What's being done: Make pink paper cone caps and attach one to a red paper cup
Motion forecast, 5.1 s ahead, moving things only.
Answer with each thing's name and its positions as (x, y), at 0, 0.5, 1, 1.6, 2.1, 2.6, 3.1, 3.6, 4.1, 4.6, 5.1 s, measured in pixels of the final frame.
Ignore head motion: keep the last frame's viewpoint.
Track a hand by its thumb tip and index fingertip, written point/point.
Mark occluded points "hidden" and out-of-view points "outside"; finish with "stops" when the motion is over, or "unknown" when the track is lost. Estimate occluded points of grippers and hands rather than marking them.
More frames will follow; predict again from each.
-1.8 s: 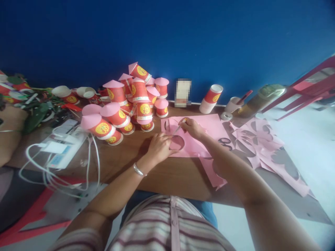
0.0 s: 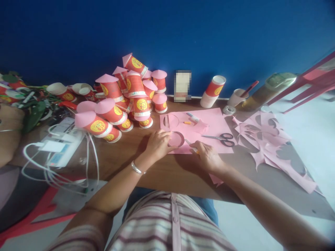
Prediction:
white marker pen: (192, 146) (190, 152) (187, 157) (184, 159) (184, 159) (179, 162) (178, 162) (192, 122) (182, 124) (181, 124) (180, 131)
left hand: (177, 147)/(171, 141) (177, 147)/(172, 139) (177, 148)/(173, 136) (177, 145)/(172, 141) (176, 147)/(172, 139) (176, 147)/(171, 141) (176, 147)/(171, 141) (176, 146)/(171, 141) (175, 146)/(171, 141) (171, 141)/(173, 138) (179, 127)/(180, 131)
right hand: (192, 149)/(190, 148) (194, 155)/(188, 155) (191, 159)/(185, 161) (189, 161)/(184, 164) (189, 162)/(183, 165) (184, 164)/(180, 168) (182, 166)/(178, 168) (183, 144)/(178, 130) (179, 146)/(173, 134) stops

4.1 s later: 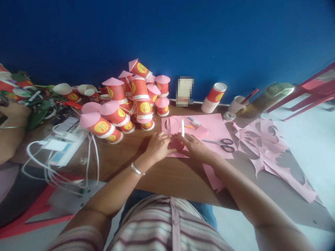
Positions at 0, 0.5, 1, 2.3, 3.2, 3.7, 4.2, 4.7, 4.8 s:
white marker pen: (183, 128) (182, 128) (182, 134) (166, 130) (160, 135) (158, 146) (166, 156) (171, 161) (172, 161)
left hand: (175, 150)/(172, 144) (172, 144)/(174, 141) (181, 130)/(181, 135) (168, 132)/(167, 130) (163, 136)/(162, 136) (160, 147)/(161, 146) (163, 156)/(168, 156) (168, 161)/(173, 160) (169, 162)/(174, 161)

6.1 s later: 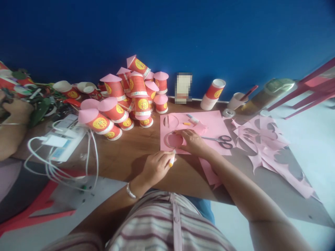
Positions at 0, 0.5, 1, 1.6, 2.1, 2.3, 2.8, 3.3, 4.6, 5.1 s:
white marker pen: (172, 158) (156, 147) (153, 144) (154, 133) (168, 125) (174, 121) (172, 119) (173, 120) (175, 124) (178, 125)
tape roll ring: (175, 140) (175, 140) (177, 134) (189, 122) (195, 118) (208, 116) (235, 130) (233, 128) stops
left hand: (172, 158)/(174, 157) (158, 147)/(159, 146) (156, 144)/(156, 142) (157, 135)/(154, 133) (169, 125)/(164, 125) (176, 121)/(172, 120) (172, 119)/(170, 118) (173, 121)/(170, 121) (176, 124)/(173, 125) (178, 126)/(176, 123)
right hand: (178, 146)/(173, 133) (177, 146)/(173, 133) (179, 141)/(178, 126) (190, 127)/(195, 114) (196, 123)/(202, 112) (206, 119)/(213, 109) (230, 131)/(234, 125) (194, 124)/(190, 122) (187, 124)/(186, 124) (184, 127)/(182, 127)

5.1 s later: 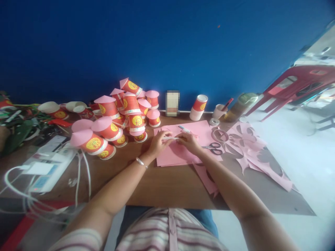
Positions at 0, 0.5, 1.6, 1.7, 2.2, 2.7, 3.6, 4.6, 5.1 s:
white marker pen: (172, 138) (187, 129) stops
pink paper sheet with cutouts: (181, 151) (181, 151) (179, 151) (179, 151) (177, 151) (182, 141) (177, 145) stops
black-handled scissors: (210, 148) (210, 148) (210, 148) (210, 148) (210, 148) (209, 149) (208, 149) (205, 162) (198, 158)
left hand: (172, 139)/(170, 135) (167, 139)/(169, 134) (173, 147)/(173, 143) (173, 146)/(174, 143) (168, 138)/(169, 134) (168, 138)/(163, 125) (169, 138)/(169, 134) stops
right hand: (177, 139)/(176, 139) (193, 130)/(189, 128) (186, 148)/(182, 141) (183, 150)/(180, 140) (181, 148)/(180, 145) (191, 137)/(194, 141) (215, 148)/(211, 149) (212, 164)/(206, 155) (196, 165)/(192, 159)

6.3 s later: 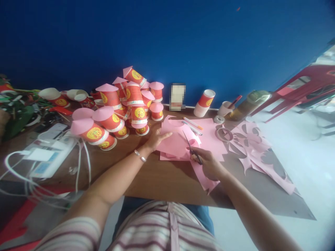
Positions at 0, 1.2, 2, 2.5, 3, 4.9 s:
black-handled scissors: (191, 149) (191, 149) (190, 150) (190, 150) (190, 150) (233, 128)
left hand: (173, 132)/(175, 127) (173, 133)/(173, 128) (174, 138)/(176, 129) (175, 138)/(177, 129) (175, 141)/(175, 136) (172, 135)/(173, 130)
right hand: (190, 155)/(186, 148) (191, 155)/(187, 153) (190, 155)/(186, 151) (190, 155)/(186, 151) (189, 154)/(185, 151) (231, 135)/(231, 128)

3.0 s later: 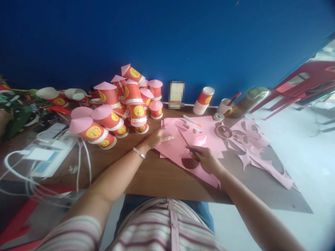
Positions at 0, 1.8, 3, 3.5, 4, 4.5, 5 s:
pink paper sheet with cutouts: (177, 143) (175, 139) (166, 123) (169, 125) (171, 126) stops
black-handled scissors: (189, 147) (232, 125) (188, 133) (183, 137) stops
left hand: (175, 139)/(174, 134) (171, 133)/(173, 128) (166, 123)/(159, 117) (170, 127)/(165, 126) unknown
right hand: (188, 152)/(184, 148) (230, 132)/(230, 125) (182, 138)/(183, 132) (179, 142)/(178, 138) (179, 143)/(178, 138) (179, 142)/(178, 139) (180, 141)/(179, 141)

